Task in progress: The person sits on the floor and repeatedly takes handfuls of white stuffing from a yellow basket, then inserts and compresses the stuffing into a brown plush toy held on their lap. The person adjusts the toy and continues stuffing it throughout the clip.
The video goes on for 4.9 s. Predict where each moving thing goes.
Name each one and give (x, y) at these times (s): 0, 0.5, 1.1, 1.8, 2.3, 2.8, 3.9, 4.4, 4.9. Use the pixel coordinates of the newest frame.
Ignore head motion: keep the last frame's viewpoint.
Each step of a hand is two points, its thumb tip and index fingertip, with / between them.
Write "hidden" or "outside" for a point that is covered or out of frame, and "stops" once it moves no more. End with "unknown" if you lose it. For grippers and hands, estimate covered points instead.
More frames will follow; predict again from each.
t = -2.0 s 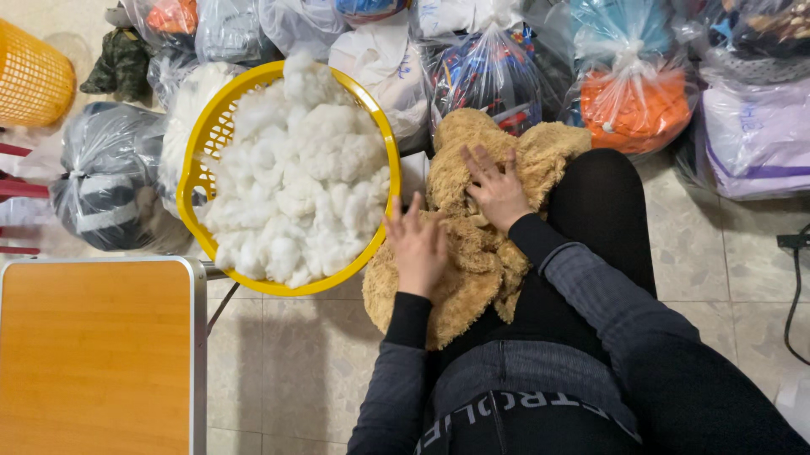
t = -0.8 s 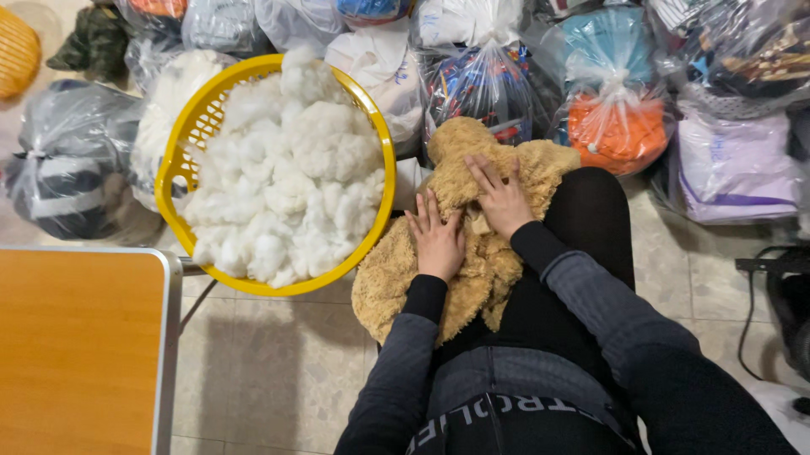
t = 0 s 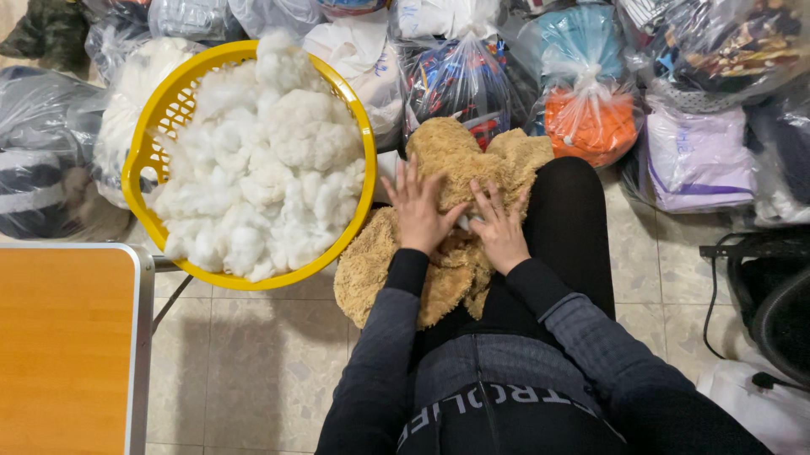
clump of white stuffing: hidden (459, 213) (468, 216) (448, 227) (448, 224) (451, 225) (459, 237) (461, 223) (463, 224)
left hand: (460, 203)/(437, 186) (448, 172)/(437, 156) (468, 231)/(463, 200) (435, 229)/(446, 215) (436, 227)/(446, 216) (445, 227)/(449, 218) (441, 248)/(448, 223) (430, 214)/(439, 188) (456, 251)/(461, 216)
right hand: (485, 228)/(475, 230) (484, 229)/(478, 232) (480, 221)/(475, 221) (466, 198)/(470, 197) (465, 204)/(472, 198) (482, 193)/(489, 178) (477, 249)/(481, 244) (477, 250)/(479, 247) (476, 243)/(482, 238)

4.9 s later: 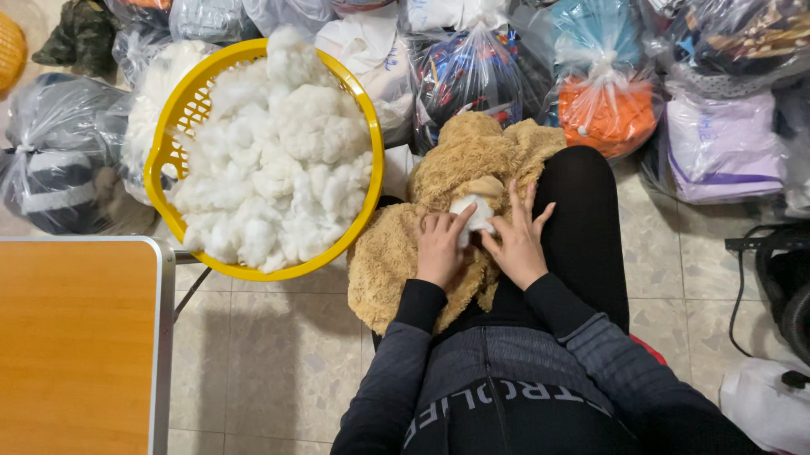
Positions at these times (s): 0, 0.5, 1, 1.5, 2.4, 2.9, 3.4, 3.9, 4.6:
clump of white stuffing: (472, 215) (468, 215) (462, 199) (464, 213) (459, 251) (424, 264) (445, 253) (389, 253) (300, 182)
left hand: (465, 241)/(469, 206) (452, 229)/(464, 214) (450, 232)/(457, 214) (455, 236)/(462, 226) (452, 274)/(450, 270) (416, 268)/(414, 257) (435, 257)/(431, 245) (406, 259)/(395, 247) (320, 187)/(310, 184)
right hand: (485, 233)/(491, 228) (500, 217)/(474, 179) (487, 160)/(463, 147) (485, 221)/(471, 210) (478, 266)/(469, 257) (464, 220)/(454, 211) (477, 251)/(473, 247) (413, 271)/(400, 238) (330, 202)/(315, 165)

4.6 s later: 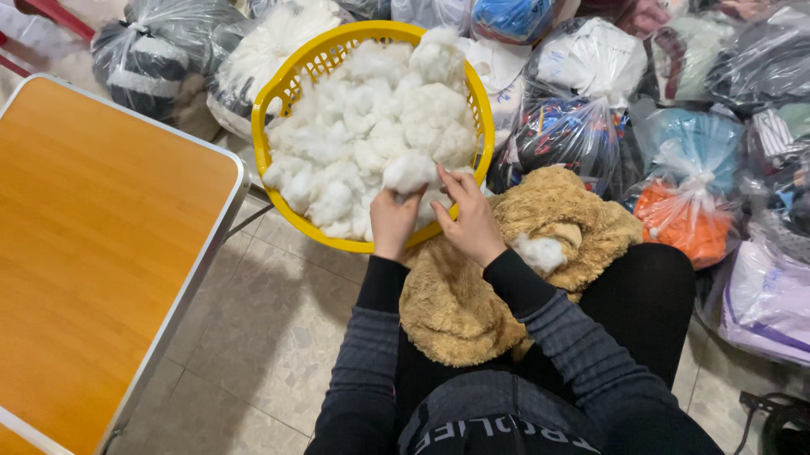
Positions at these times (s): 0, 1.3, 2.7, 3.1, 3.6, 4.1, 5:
clump of white stuffing: (540, 254) (540, 254) (537, 252) (541, 260) (545, 281) (543, 283) (532, 270)
left hand: (424, 187)/(412, 180) (450, 175)/(449, 175) (525, 256)/(531, 239) (524, 258)/(528, 254) (524, 286)/(528, 285) (519, 295)/(520, 294) (514, 263)/(526, 257)
right hand: (435, 206)/(439, 166) (487, 226)/(488, 196) (546, 260)/(552, 243) (559, 267)/(558, 273) (566, 292)/(561, 292) (561, 306)/(556, 307) (551, 275)/(549, 274)

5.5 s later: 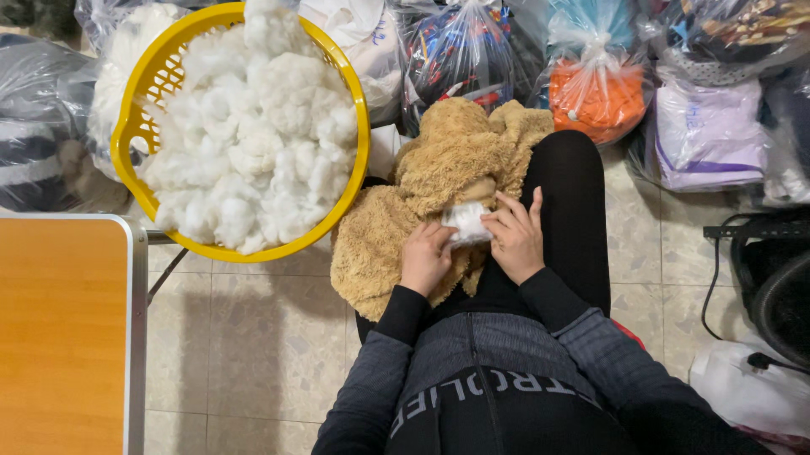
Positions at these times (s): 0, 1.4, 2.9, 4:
clump of white stuffing: (467, 224) (460, 240) (357, 202) hidden
left hand: (448, 245)/(454, 234) (459, 263)/(460, 226) (380, 216)/(365, 198) (328, 201)/(314, 185)
right hand: (497, 229)/(485, 226) (467, 256)/(475, 249) (425, 251)/(423, 228) (367, 219)/(353, 204)

